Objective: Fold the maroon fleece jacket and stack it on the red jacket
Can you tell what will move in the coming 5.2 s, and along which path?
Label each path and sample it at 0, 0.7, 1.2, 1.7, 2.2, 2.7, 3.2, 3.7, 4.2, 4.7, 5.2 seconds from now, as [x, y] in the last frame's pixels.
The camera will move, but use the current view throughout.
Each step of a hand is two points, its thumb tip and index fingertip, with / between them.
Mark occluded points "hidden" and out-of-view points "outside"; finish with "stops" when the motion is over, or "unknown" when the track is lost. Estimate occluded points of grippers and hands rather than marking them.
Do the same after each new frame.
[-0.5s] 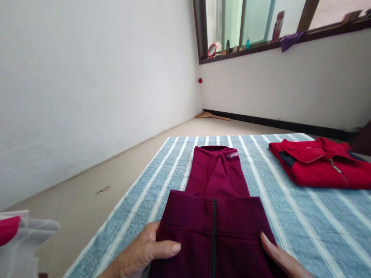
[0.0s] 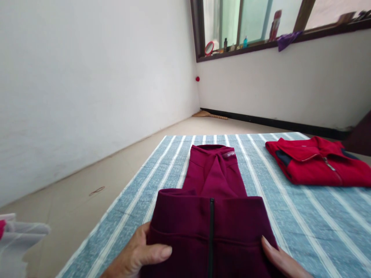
maroon fleece jacket: [212, 220] [213, 212] [212, 209] [214, 206] [214, 210] [210, 212] [214, 214] [216, 220] [216, 217] [213, 217] [213, 215]
left hand: [171, 253]/[182, 219] [183, 204]/[191, 202] [183, 202]/[183, 202] [236, 216]/[225, 188] [239, 226]/[229, 191] [231, 223]/[230, 191] [216, 203]/[218, 188] [220, 203]/[220, 188] [219, 203]/[219, 188] stops
right hand: [259, 240]/[242, 236] [245, 204]/[228, 210] [243, 201]/[225, 210] [245, 202]/[228, 209] [252, 219]/[242, 224] [215, 216]/[218, 194] [215, 218]/[220, 194] [218, 218]/[222, 193] [217, 217]/[221, 193] stops

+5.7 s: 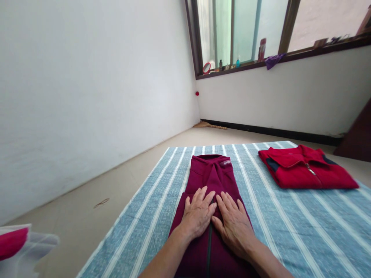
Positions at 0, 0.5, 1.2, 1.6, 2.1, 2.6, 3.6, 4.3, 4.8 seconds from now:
maroon fleece jacket: [211, 216] [212, 215] [212, 212] [213, 212] [214, 206] [209, 165] [209, 165] [215, 228] [215, 234]
left hand: [214, 206]/[215, 193] [185, 207]/[196, 198] [178, 216]/[189, 199] [181, 216]/[189, 197] [179, 201]/[187, 191] [187, 164]/[188, 172] [194, 160]/[193, 163] [189, 222]/[192, 221] [192, 209]/[196, 211]
right hand: [213, 217]/[216, 197] [242, 219]/[229, 206] [258, 238]/[235, 210] [251, 226]/[234, 210] [246, 208]/[235, 195] [229, 156]/[227, 164] [224, 155]/[228, 161] [243, 219]/[245, 222] [237, 207]/[236, 209]

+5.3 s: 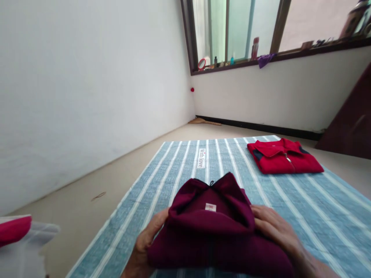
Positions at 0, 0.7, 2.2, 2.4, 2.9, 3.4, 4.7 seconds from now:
maroon fleece jacket: [213, 228] [221, 257] [218, 263] [218, 265] [217, 264] [217, 263] [218, 257]
right hand: [260, 232]/[245, 227] outside/[255, 268] [238, 238]/[229, 233] [234, 231]/[226, 226] [192, 219]/[204, 229] [184, 220]/[198, 218] [195, 214]/[201, 205]

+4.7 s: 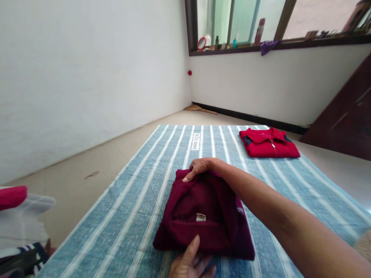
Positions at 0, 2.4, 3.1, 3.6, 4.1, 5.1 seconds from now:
maroon fleece jacket: [204, 215] [203, 200] [208, 194] [208, 202] [206, 206] [208, 207]
right hand: [186, 183]/[192, 179] [203, 220]/[203, 190] [207, 214]/[215, 178] [207, 210]/[212, 179] [209, 207]/[218, 177] [211, 207]/[217, 183]

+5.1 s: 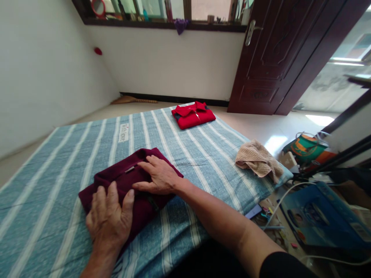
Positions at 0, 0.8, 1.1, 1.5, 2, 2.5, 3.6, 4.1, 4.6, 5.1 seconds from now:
maroon fleece jacket: [131, 192] [131, 196] [130, 200] [130, 200] [131, 202] [125, 202] [127, 197] [130, 194] stops
left hand: [129, 193]/[113, 184] [125, 194]/[110, 186] [120, 185]/[106, 177] [132, 190]/[123, 181] [134, 192]/[127, 183] [126, 161]/[125, 156] [116, 166]/[121, 159] [129, 169]/[133, 164] [128, 164]/[136, 164] [130, 161]/[138, 163]
right hand: [131, 189]/[137, 167] [132, 192]/[137, 167] [134, 194]/[138, 169] [137, 196]/[138, 174] [140, 194]/[137, 175] [136, 196]/[136, 174] [142, 164]/[140, 161] [145, 160]/[141, 158] [143, 158]/[140, 158] [142, 159]/[140, 158]

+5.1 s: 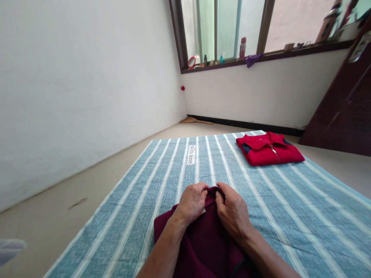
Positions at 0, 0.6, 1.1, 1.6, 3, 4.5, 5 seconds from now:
maroon fleece jacket: [203, 238] [204, 238] [203, 237] [203, 239] [203, 244] [206, 252] [207, 259]
left hand: [205, 190]/[212, 194] [212, 194]/[215, 194] [214, 192]/[214, 196] [216, 190]/[215, 198] [198, 197]/[196, 202] [186, 213]/[183, 206] [182, 215]/[182, 211]
right hand: [219, 193]/[214, 188] [219, 193]/[213, 187] [218, 193]/[212, 189] [216, 193]/[209, 191] [211, 197]/[202, 191] [210, 200]/[203, 192] [211, 202]/[204, 193]

